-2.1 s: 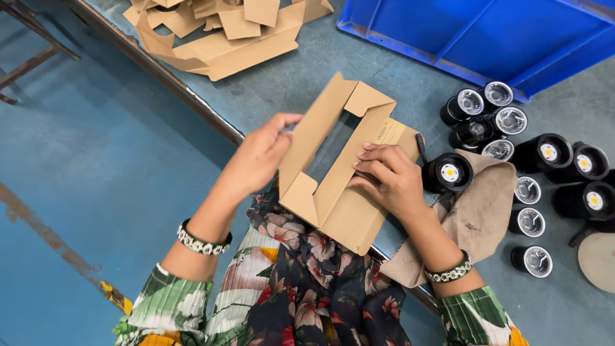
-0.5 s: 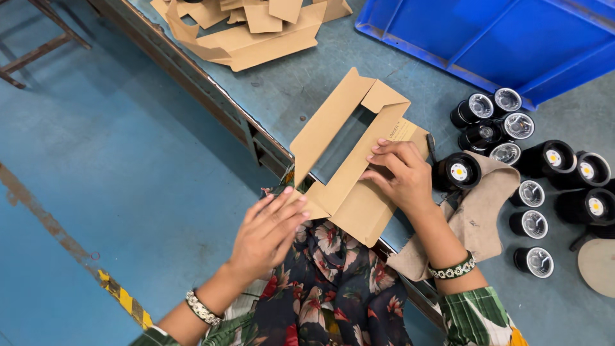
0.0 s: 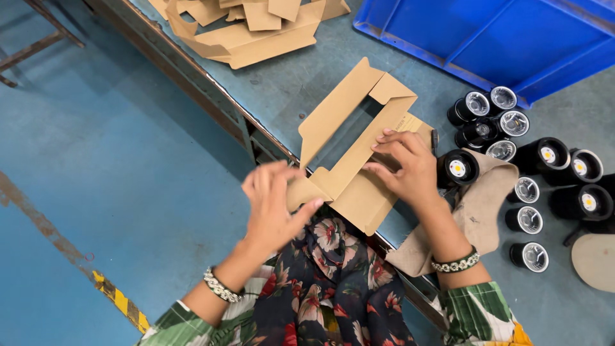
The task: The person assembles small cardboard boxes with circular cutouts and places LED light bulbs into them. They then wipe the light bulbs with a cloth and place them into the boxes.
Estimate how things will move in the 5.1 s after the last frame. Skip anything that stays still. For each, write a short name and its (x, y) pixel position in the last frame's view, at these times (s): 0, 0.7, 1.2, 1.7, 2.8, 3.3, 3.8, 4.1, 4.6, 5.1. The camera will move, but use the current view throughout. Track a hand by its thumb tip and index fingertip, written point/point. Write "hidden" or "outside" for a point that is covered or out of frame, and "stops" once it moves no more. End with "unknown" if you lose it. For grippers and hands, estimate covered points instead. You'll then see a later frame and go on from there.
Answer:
brown cardboard box blank with label: (365, 152) (365, 154) (354, 157) (353, 185) (312, 186) (315, 180) (309, 172) (307, 168) (313, 214) (295, 201)
left hand: (324, 211)/(302, 175) (336, 214)/(315, 149) (283, 228)/(282, 172) (256, 246)/(267, 193) (249, 191)/(215, 121) (172, 186)/(152, 109) (220, 172)/(226, 154) (219, 172)/(222, 156) (217, 228)/(230, 206) (206, 190)/(217, 166)
right hand: (368, 164)/(378, 148) (391, 74)/(410, 74) (470, 65)/(458, 76) (441, 198)/(416, 107) (363, 192)/(359, 178) (380, 170)/(376, 156) (387, 150)/(386, 137) (388, 153)/(386, 141) (399, 180)/(390, 161) (391, 196)/(382, 178)

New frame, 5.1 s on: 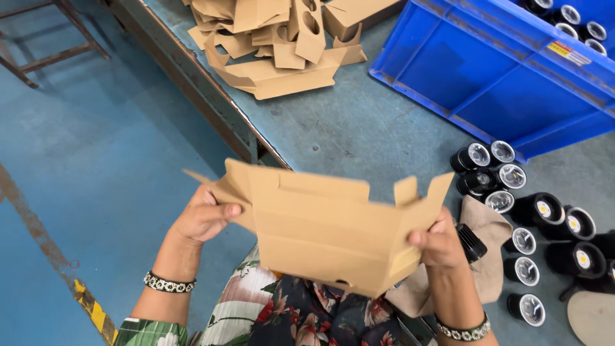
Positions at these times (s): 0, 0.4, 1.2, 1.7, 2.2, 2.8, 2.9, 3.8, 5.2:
brown cardboard box blank with label: (325, 229) (337, 184) (284, 14) outside outside outside outside hidden hidden
black LED lamp housing: (471, 243) (471, 243) (471, 243) (471, 243) (471, 243) (471, 243) (471, 243) (484, 247) (423, 208)
left hand: (237, 207)/(249, 187) (255, 168)/(251, 155) unknown
right hand: (410, 235)/(401, 217) (395, 191)/(401, 180) (377, 194)/(370, 189) (377, 219)/(372, 215) (376, 194)/(368, 189) (379, 200)/(376, 188) (377, 200)/(376, 188) (366, 209)/(371, 197) (502, 217)/(526, 189)

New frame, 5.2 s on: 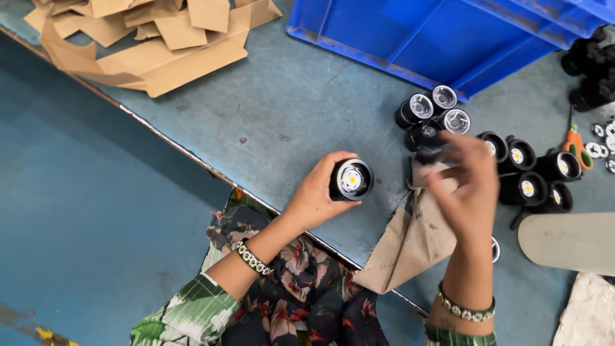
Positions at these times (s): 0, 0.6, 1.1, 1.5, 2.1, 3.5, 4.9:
black LED lamp housing: (352, 180) (351, 185) (349, 187) (347, 186) (349, 189) (347, 173) (340, 78)
small reflector lens cup: (432, 151) (362, 186) (358, 190) (355, 189) (357, 191) (355, 170) (346, 67)
left hand: (357, 203)/(350, 157) (352, 202)/(351, 161) (350, 207)/(351, 164) (349, 204)/(349, 162) (350, 202)/(346, 169) (359, 199)/(351, 151) (338, 166)/(333, 139)
right hand: (427, 173)/(445, 139) (346, 199)/(369, 169) (358, 212)/(355, 178) (349, 208)/(356, 170) (335, 195)/(360, 175) (398, 187)/(407, 171) (485, 170)/(503, 160)

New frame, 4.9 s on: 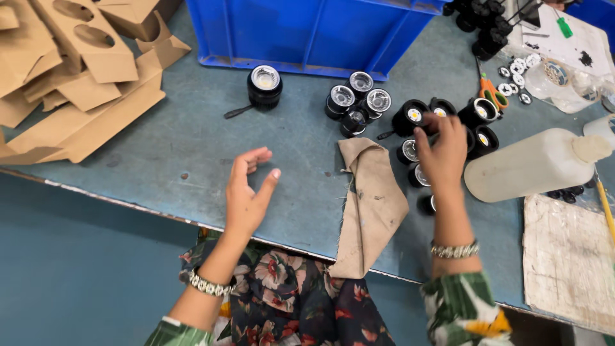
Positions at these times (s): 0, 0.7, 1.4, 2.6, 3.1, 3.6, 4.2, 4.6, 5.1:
beige wiping cloth: (370, 202) (370, 202) (370, 202) (306, 203) (309, 205) (318, 210) (316, 203) (312, 208) (312, 208)
black LED lamp housing: (411, 117) (420, 97) (277, 181) (270, 194) (276, 202) (270, 193) (242, 182) (251, 182) (266, 191)
left hand: (278, 172)/(265, 150) (283, 180)/(267, 154) (299, 204)/(279, 158) (287, 204)/(272, 167) (293, 214)/(278, 171) (280, 205)/(267, 172) (271, 186)/(231, 162) (278, 191)/(241, 161) (284, 203)/(260, 166)
right hand: (415, 133)/(427, 120) (396, 114)/(420, 76) (385, 151)/(399, 130) (297, 218)/(286, 217) (300, 217)/(289, 216) (296, 205)/(284, 184) (332, 152)/(339, 137) (396, 145)/(410, 126) (395, 148)/(407, 120)

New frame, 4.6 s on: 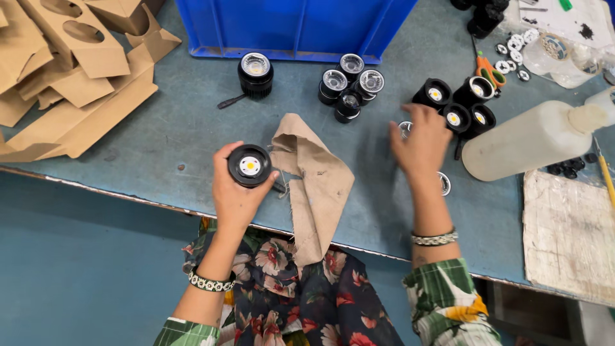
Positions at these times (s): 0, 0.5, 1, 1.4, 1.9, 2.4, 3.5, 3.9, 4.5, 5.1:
beige wiping cloth: (315, 183) (315, 183) (315, 183) (315, 183) (315, 183) (315, 183) (315, 183) (315, 183) (315, 183) (289, 180)
black LED lamp housing: (250, 165) (266, 173) (264, 179) (268, 178) (265, 177) (266, 175) (224, 134) (216, 132) stops
black LED lamp housing: (454, 119) (454, 119) (454, 119) (454, 119) (454, 119) (454, 119) (445, 117) (423, 108) (271, 175) (270, 176)
small reflector lens cup: (406, 131) (401, 120) (264, 182) (269, 177) (263, 178) (268, 171) (226, 123) (211, 126) stops
left hand: (277, 174)/(239, 144) (283, 186)/(258, 149) (279, 192)/(257, 154) (277, 192)/(258, 156) (277, 191)/(256, 153) (274, 181)/(258, 155) (246, 149)/(195, 116) (278, 165)/(240, 129) (295, 186)/(267, 148) (293, 188)/(269, 145)
right hand: (393, 126)/(406, 107) (391, 128)/(403, 100) (268, 201)/(253, 165) (257, 194)/(275, 159) (263, 196)/(253, 160) (259, 174)/(267, 152) (441, 126)/(448, 118) (421, 130)/(428, 125) (315, 140)/(311, 125) (283, 196)/(282, 184)

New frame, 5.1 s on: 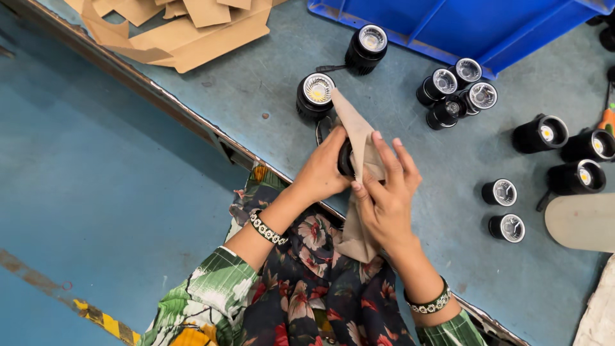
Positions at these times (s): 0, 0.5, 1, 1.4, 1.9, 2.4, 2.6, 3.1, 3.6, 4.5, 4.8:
beige wiping cloth: (363, 168) (364, 176) (375, 199) (400, 175) stops
black LED lamp housing: (348, 158) (349, 155) (361, 151) (350, 148) (347, 156) (343, 157) (345, 159) (346, 170) (344, 160) (339, 164) (338, 148)
small reflector lens cup: (502, 192) (502, 192) (502, 192) (502, 192) (430, 156) (355, 157) (357, 158) (361, 163) (364, 154) (363, 152) (364, 137)
left hand: (364, 177)/(359, 128) (358, 168)/(355, 129) (359, 167)/(350, 126) (359, 170)/(348, 124) (358, 173)/(353, 131) (354, 175)/(355, 130) (354, 174)/(355, 131) (353, 178)/(357, 143) (356, 177)/(352, 137) (352, 174)/(344, 135) (357, 169)/(329, 117)
right hand: (355, 181)/(358, 169) (358, 181)/(361, 176) (390, 165)/(389, 160) (502, 183)/(529, 156) (426, 176)/(439, 143) (354, 175)/(353, 140) (347, 176)/(359, 139) (346, 163)/(362, 150) (359, 154)/(365, 143) (357, 148)/(362, 137) (354, 134)/(368, 120)

